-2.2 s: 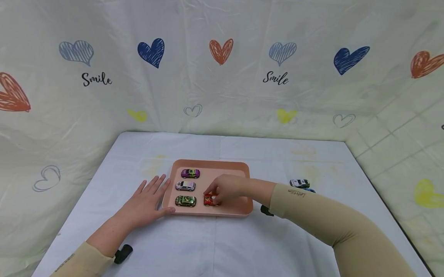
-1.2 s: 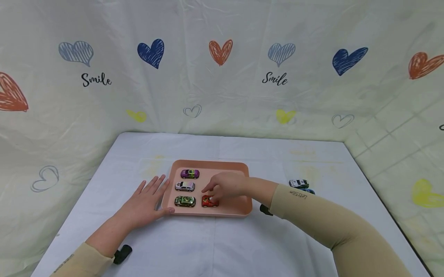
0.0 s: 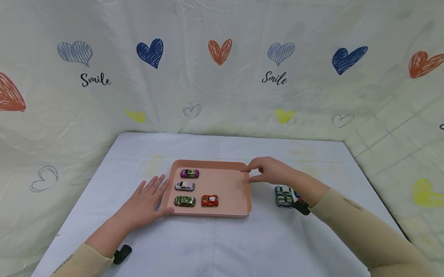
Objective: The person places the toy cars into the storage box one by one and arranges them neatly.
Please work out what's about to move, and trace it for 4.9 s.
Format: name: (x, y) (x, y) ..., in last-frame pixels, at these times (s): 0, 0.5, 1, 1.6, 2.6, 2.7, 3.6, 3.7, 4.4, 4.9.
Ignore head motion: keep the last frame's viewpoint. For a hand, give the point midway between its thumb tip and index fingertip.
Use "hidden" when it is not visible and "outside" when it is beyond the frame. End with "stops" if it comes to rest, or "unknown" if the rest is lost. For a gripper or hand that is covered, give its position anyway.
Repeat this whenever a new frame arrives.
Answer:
mint green toy car: (283, 190) (283, 190) (283, 190) (283, 190) (282, 185) (280, 183) (257, 176) (254, 175) (225, 175) (213, 181)
right hand: (251, 179) (275, 180) (284, 185) (287, 192) (285, 185) (284, 183) (261, 176) (257, 175) (229, 174) (215, 181)

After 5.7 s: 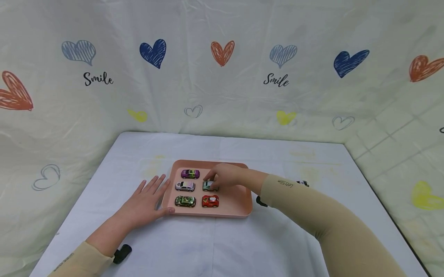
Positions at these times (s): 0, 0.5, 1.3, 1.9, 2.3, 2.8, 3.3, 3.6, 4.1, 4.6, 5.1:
blue, green and white striped toy car: (285, 204) (285, 204) (285, 204) (285, 204) (285, 204) (285, 204) (285, 203) (285, 203) (286, 203) (281, 196) (271, 185)
right hand: (212, 186) (211, 185) (220, 178) (244, 179) (264, 186) (279, 192) (288, 205) (289, 206) (289, 204) (284, 197) (274, 186)

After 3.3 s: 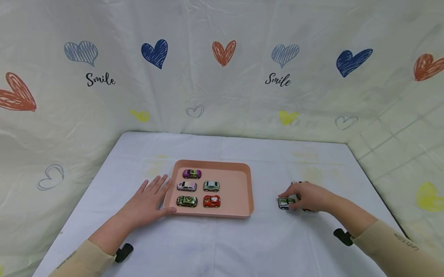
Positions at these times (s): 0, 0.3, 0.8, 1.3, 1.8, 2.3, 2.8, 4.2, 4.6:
blue, green and white striped toy car: (287, 203) (287, 203) (287, 203) (283, 197) (272, 185) (251, 173) (225, 170) (214, 173) (213, 173)
right hand: (290, 205) (291, 206) (290, 205) (286, 197) (276, 186) (253, 175) (227, 171) (217, 174) (215, 175)

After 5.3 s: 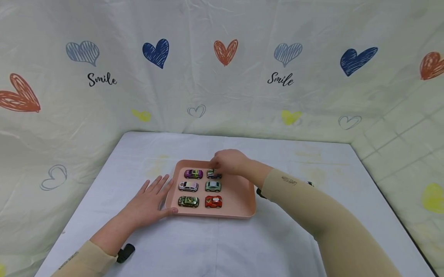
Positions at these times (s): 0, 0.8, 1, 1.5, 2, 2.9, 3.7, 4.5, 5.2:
white and black toy police car: hidden hidden hidden (303, 186) (303, 186) (304, 184) (296, 177) (264, 177) (240, 188)
right hand: (217, 172) (246, 169) (259, 172) (293, 180) (308, 182) (308, 187) (301, 179) (269, 177) (244, 189)

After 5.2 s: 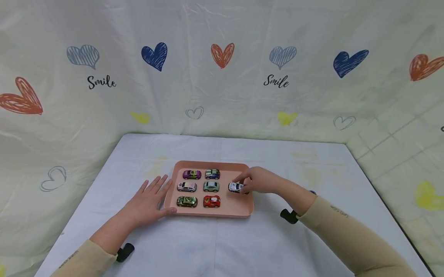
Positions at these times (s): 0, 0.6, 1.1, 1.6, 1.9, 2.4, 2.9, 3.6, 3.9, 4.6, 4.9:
white and black toy police car: (238, 188) (235, 200) stops
right hand: (241, 189) (239, 202) (239, 203) (239, 201) (240, 198) (254, 187) (279, 187) (313, 194) (313, 195) (311, 195) (310, 193)

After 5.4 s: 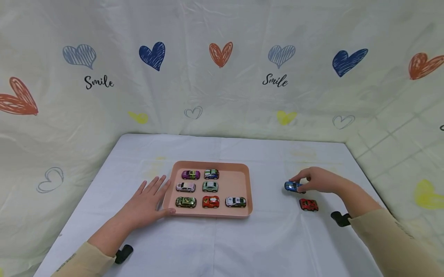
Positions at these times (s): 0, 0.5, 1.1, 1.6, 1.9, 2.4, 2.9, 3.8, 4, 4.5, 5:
blue toy car: (294, 187) (273, 181) (247, 179) (236, 185) stops
right hand: (299, 188) (278, 180) (252, 180) (240, 186) (238, 189) (239, 189) (238, 184) (260, 183) (268, 186) (295, 196) (312, 204)

